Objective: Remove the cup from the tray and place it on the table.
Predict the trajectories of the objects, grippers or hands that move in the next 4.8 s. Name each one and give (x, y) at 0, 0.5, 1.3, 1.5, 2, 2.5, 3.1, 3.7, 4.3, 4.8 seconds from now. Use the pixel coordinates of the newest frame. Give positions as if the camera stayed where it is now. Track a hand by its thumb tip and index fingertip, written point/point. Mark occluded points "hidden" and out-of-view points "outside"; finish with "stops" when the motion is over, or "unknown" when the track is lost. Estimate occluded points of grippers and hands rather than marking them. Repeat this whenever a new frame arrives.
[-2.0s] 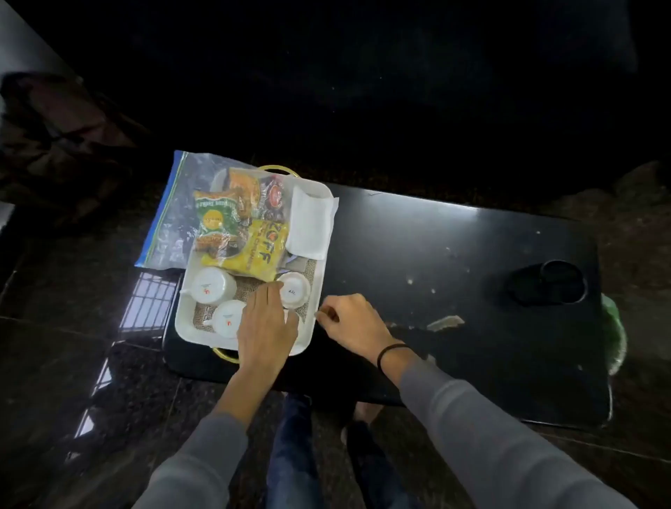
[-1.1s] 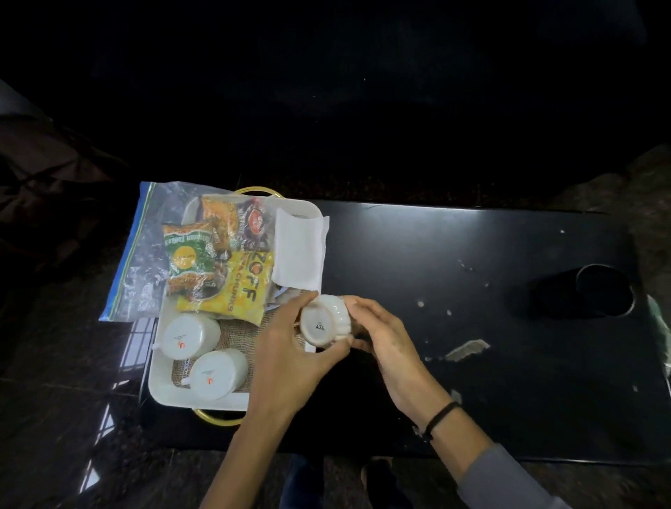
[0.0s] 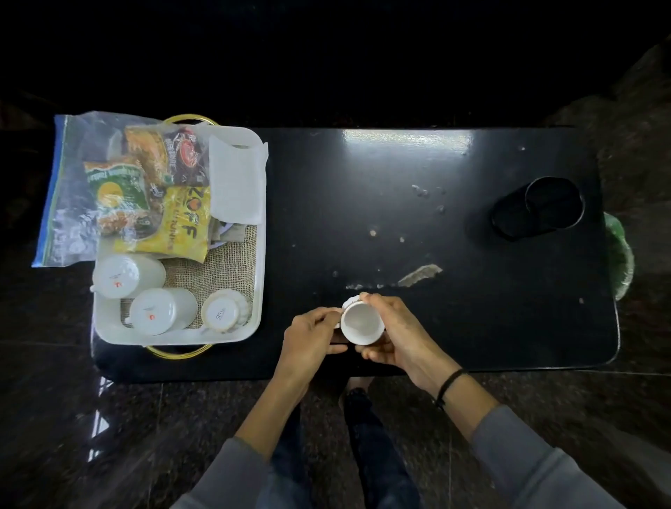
small white fluted teacup: (225, 311) (225, 311) (231, 307) (231, 308) (248, 264) (419, 274) (439, 324) stops
left hand: (337, 312)/(347, 312) (332, 309)/(341, 310) (240, 312)/(225, 283) (239, 324)/(226, 285) (265, 281)/(243, 243) (398, 319)/(384, 256) (371, 340)/(372, 287) (376, 347)/(372, 287) (265, 299)/(262, 275) (188, 328)/(150, 296)
right hand: (363, 292)/(365, 302) (378, 287)/(373, 309) (239, 290)/(239, 280) (239, 291)/(236, 291) (260, 255)/(272, 236) (410, 286)/(424, 253) (431, 349)/(444, 312) (418, 351)/(435, 302) (285, 304)/(283, 283) (182, 321)/(163, 286)

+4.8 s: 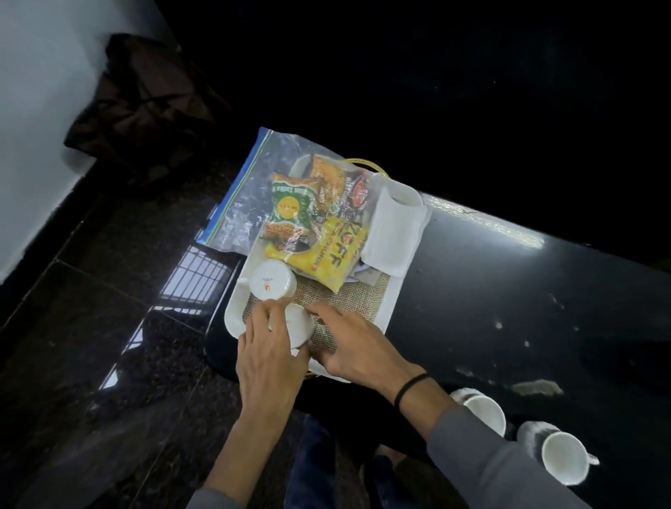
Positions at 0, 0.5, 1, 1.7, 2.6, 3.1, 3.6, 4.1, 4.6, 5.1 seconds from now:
white mug with red logo: (296, 324) (320, 327) (440, 307) (497, 346) (488, 354) stops
white mug with red logo: (273, 281) (273, 281) (273, 281) (273, 281) (273, 281) (273, 281) (280, 280) (323, 292) (478, 302) (613, 348)
left hand: (307, 351)/(288, 308) (337, 346)/(309, 314) (463, 323)/(433, 278) (479, 332)/(470, 318) (466, 329)/(455, 333) (357, 294)/(363, 278) (287, 306)/(275, 258) (343, 309)/(318, 263) (487, 293)/(467, 279) (564, 336)/(538, 307)
right hand: (312, 345)/(305, 304) (335, 346)/(323, 294) (434, 336)/(451, 287) (512, 320)/(490, 335) (503, 318)/(515, 347) (388, 286)/(397, 294) (294, 297)/(298, 275) (335, 315)/(343, 284) (474, 326)/(489, 287) (606, 366)/(639, 327)

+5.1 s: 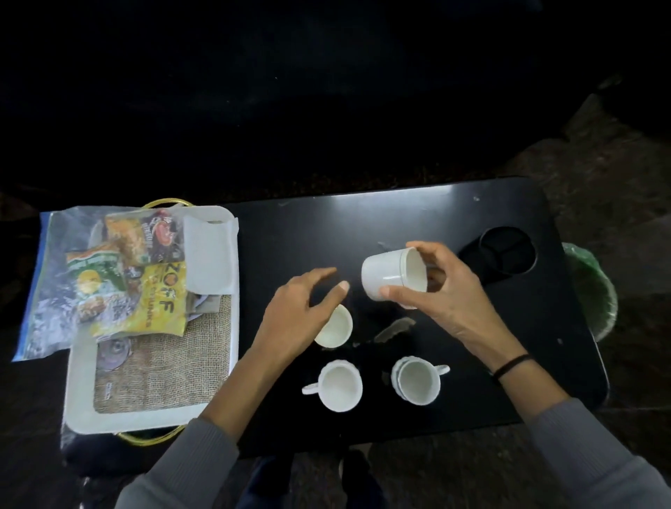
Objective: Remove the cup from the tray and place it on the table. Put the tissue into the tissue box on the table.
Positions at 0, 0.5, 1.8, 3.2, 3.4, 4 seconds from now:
white mug with red logo: (394, 274) (407, 317) (408, 322) stops
white folded tissues: (210, 255) (210, 255) (210, 255) (220, 247) (211, 245) (183, 260)
left hand: (348, 284)/(337, 266) (347, 347)/(333, 292) (230, 307)/(217, 273) (215, 275)/(196, 265) (192, 266)/(190, 264) (138, 245)/(162, 245)
right hand: (385, 294)/(405, 248) (409, 342)/(396, 290) (236, 304)/(238, 292) (218, 273)/(219, 260) (212, 270)/(213, 258) (175, 252)/(200, 236)

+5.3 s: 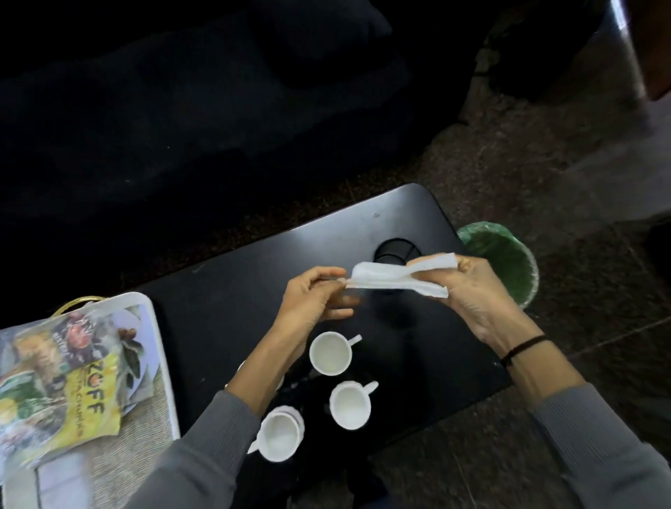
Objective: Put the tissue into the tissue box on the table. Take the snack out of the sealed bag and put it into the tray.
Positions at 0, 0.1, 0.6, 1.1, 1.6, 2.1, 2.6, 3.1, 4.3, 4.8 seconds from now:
white folded tissues: (401, 276) (419, 263) (397, 253) (396, 253) (407, 252) stops
clear zip bag with blue seal: (55, 388) (55, 388) (55, 388) (55, 388) (55, 388) (55, 388) (55, 388) (25, 393) (8, 398) (6, 394)
yellow soya chunks packet: (84, 403) (84, 403) (84, 403) (84, 403) (84, 403) (84, 403) (84, 403) (90, 424) (75, 421) (75, 422)
maroon and orange mixture packet: (58, 344) (58, 344) (58, 344) (58, 344) (58, 344) (58, 344) (58, 344) (61, 339) (15, 348) (13, 369)
green snack packet: (19, 399) (19, 399) (19, 399) (19, 399) (19, 399) (19, 399) (19, 399) (35, 396) (27, 424) outside
left hand: (342, 284)/(346, 276) (346, 280)/(352, 274) (346, 280)/(352, 272) (347, 278)/(352, 272) (305, 290)/(311, 282) (129, 368)/(133, 358) outside outside outside outside
right hand: (414, 276)/(410, 268) (433, 260)/(430, 253) (421, 249)/(414, 252) (407, 246)/(414, 237) (325, 278)/(336, 279) (130, 379)/(135, 373) (3, 428)/(19, 419) outside outside outside

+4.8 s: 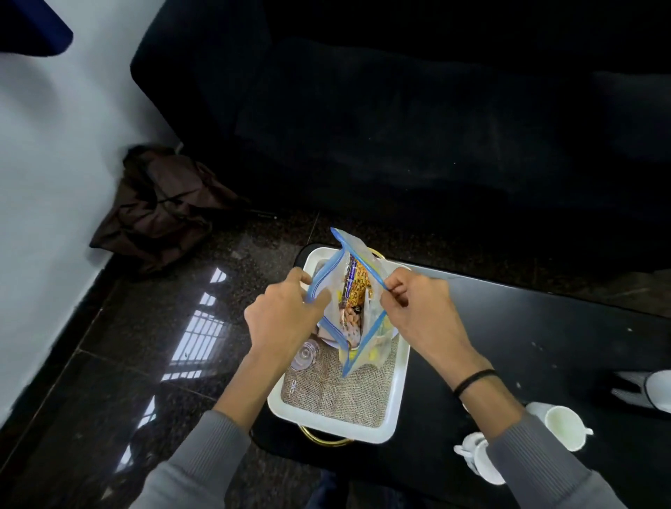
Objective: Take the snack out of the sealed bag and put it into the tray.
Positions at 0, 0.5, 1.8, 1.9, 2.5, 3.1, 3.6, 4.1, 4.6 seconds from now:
clear zip bag with blue seal: (353, 302) (353, 308) (370, 323) (371, 329) (388, 362) (355, 344) (350, 356) (352, 375) (356, 380)
yellow soya chunks packet: (369, 346) (368, 336) (354, 287) (352, 291) (366, 304) (393, 322) (455, 302) (412, 259) (362, 289)
maroon and orange mixture packet: (354, 285) (349, 297) (347, 361) (349, 363) (347, 385) (315, 378) (314, 383) (305, 396) (307, 395)
green snack packet: (367, 317) (371, 299) (328, 313) (328, 312) (327, 331) (302, 335) (304, 339) (305, 346) (310, 343)
left hand: (325, 286)/(309, 281) (312, 303)/(300, 252) (330, 307)/(342, 322) (325, 311)/(340, 325) (319, 325)/(333, 330) (306, 326)/(305, 332) (309, 333)/(304, 332) (310, 337)/(305, 332) (312, 335)/(309, 331)
right hand: (384, 289)/(388, 297) (389, 269)/(388, 276) (438, 281)/(404, 286) (443, 295)/(406, 299) (350, 314)/(361, 319) (408, 314)/(411, 330) (476, 296)/(476, 298) (426, 258)/(431, 261) (377, 285)/(384, 290)

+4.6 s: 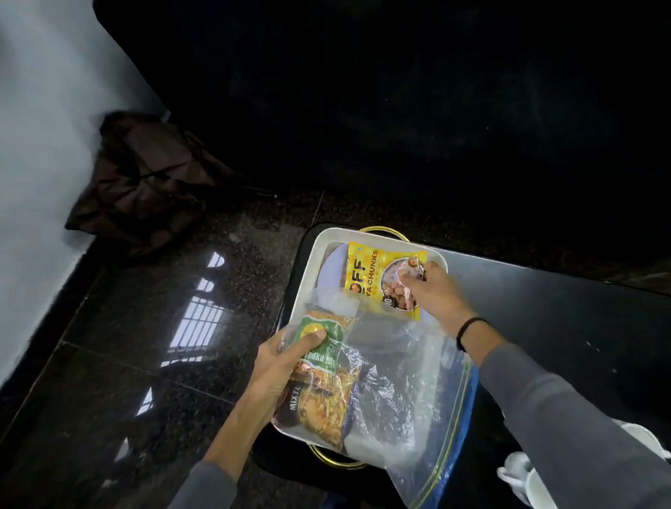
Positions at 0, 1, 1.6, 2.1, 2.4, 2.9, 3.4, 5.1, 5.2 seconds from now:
clear zip bag with blue seal: (377, 390) (419, 380) (432, 404) (397, 400) (370, 423) (371, 461) (364, 464) (307, 292) (316, 306)
yellow soya chunks packet: (384, 279) (413, 306) stops
maroon and orange mixture packet: (318, 407) hidden hidden (551, 386) (554, 371) (446, 325) (379, 343) hidden hidden
green snack packet: (320, 344) (338, 360) (349, 369) (325, 385) (304, 400) (318, 417) (308, 420) (309, 272) (317, 273)
left hand: (324, 337)/(320, 331) (345, 351)/(345, 354) (359, 357)/(353, 352) (341, 382)/(334, 381) (319, 397)/(309, 386) (332, 415)/(324, 396) (321, 426)/(313, 405) (212, 278)/(244, 290) (239, 280)/(275, 294)

